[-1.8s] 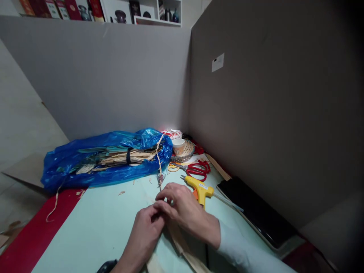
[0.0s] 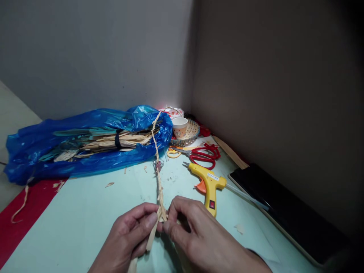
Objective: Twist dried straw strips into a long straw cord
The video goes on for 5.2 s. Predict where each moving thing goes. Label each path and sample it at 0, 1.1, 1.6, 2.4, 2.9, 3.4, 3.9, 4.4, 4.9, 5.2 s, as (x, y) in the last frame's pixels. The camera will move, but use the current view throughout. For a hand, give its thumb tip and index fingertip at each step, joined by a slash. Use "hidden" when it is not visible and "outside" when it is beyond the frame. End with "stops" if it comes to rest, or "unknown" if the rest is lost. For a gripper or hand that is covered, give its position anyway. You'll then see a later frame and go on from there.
braided straw cord: (160, 190) (162, 191) (158, 193) (154, 196) (150, 198) (150, 200) (151, 198) (149, 198) (149, 201) (149, 202)
dried straw strip: (152, 235) (166, 237) hidden hidden hidden hidden hidden hidden hidden hidden
left hand: (179, 210)/(180, 209) (183, 214)/(184, 208) (179, 211)/(182, 212) (180, 219)/(182, 223) (178, 223)/(178, 216) (177, 225)/(167, 218) (171, 228)/(167, 252) (165, 224)/(165, 234) (177, 224)/(174, 213) (177, 223)/(170, 232)
right hand: (181, 221)/(188, 231) (185, 228)/(191, 238) (182, 235)/(187, 226) (170, 263)/(165, 251) (173, 224)/(169, 239) (183, 222)/(180, 241) (177, 220)/(183, 248) (174, 222)/(178, 250) (178, 234)/(171, 244) (183, 232)/(184, 238)

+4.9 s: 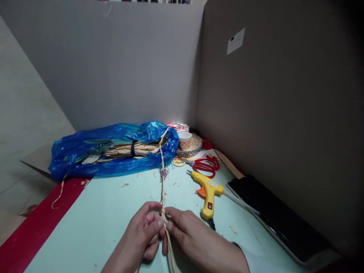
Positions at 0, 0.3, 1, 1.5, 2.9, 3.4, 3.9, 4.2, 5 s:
left hand: (184, 212)/(181, 208) (184, 214)/(178, 222) (186, 217)/(177, 225) (186, 214)/(181, 225) unknown
right hand: (184, 220)/(178, 229) (188, 221)/(189, 229) (185, 235)/(188, 241) (175, 243)/(179, 251) (181, 220)/(181, 227) (182, 221)/(181, 229) (185, 223)/(185, 231) (188, 226)/(192, 239) (179, 224)/(180, 238)

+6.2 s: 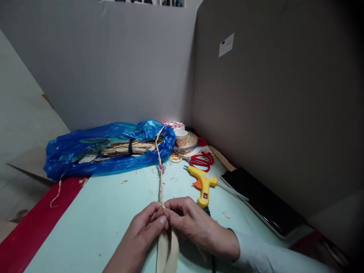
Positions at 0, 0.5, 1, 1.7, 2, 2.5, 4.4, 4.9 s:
left hand: (183, 212)/(182, 216) (183, 209)/(179, 217) (183, 214)/(177, 229) (182, 214)/(178, 217) (181, 214)/(179, 219) (181, 212)/(180, 217) unknown
right hand: (180, 213)/(183, 227) (185, 218)/(188, 226) (187, 224)/(192, 235) (177, 215)/(179, 221) (180, 220)/(178, 234) (175, 223)/(178, 224) (174, 216)/(180, 227) (185, 220)/(189, 234)

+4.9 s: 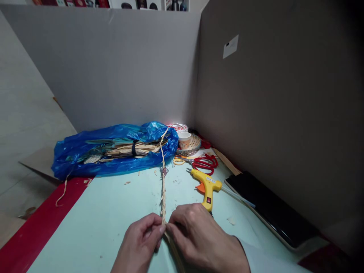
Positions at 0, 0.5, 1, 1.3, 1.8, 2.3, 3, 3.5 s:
left hand: (186, 221)/(182, 232) (189, 223)/(190, 228) (187, 225)/(190, 217) (187, 227)/(187, 220) (181, 226)/(180, 246) unknown
right hand: (188, 224)/(192, 239) (178, 251)/(187, 257) (180, 227)/(178, 230) (184, 223)/(184, 233) (189, 222)/(188, 232) (181, 227)/(181, 230) (189, 228)/(189, 237) (189, 251)/(190, 259)

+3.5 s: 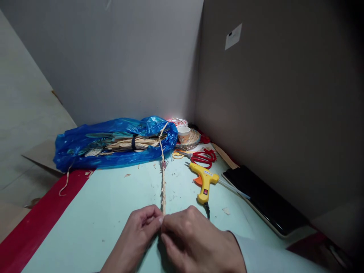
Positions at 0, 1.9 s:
left hand: (186, 215)/(178, 228) (181, 208)/(180, 215)
right hand: (185, 236)/(187, 243) (183, 215)/(182, 231)

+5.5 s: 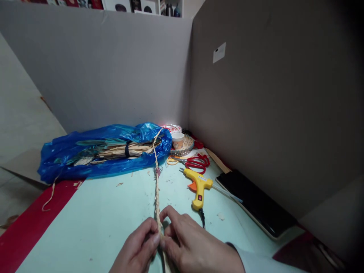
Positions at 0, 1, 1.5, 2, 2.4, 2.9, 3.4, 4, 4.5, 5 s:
braided straw cord: (157, 196) (150, 200) (152, 202) (152, 204) (151, 204) (152, 204) (152, 203) (152, 204) (154, 201) (154, 207)
left hand: (181, 229)/(172, 243) (180, 242)/(176, 240) (173, 247)/(170, 270) unknown
right hand: (179, 240)/(177, 229) (175, 239)/(170, 243) (181, 241)/(179, 248) (179, 245)/(177, 247) (180, 247)/(178, 244) (185, 243)/(181, 248) (179, 270)/(169, 259) (175, 241)/(175, 253) (183, 244)/(181, 249) (182, 250)/(183, 247)

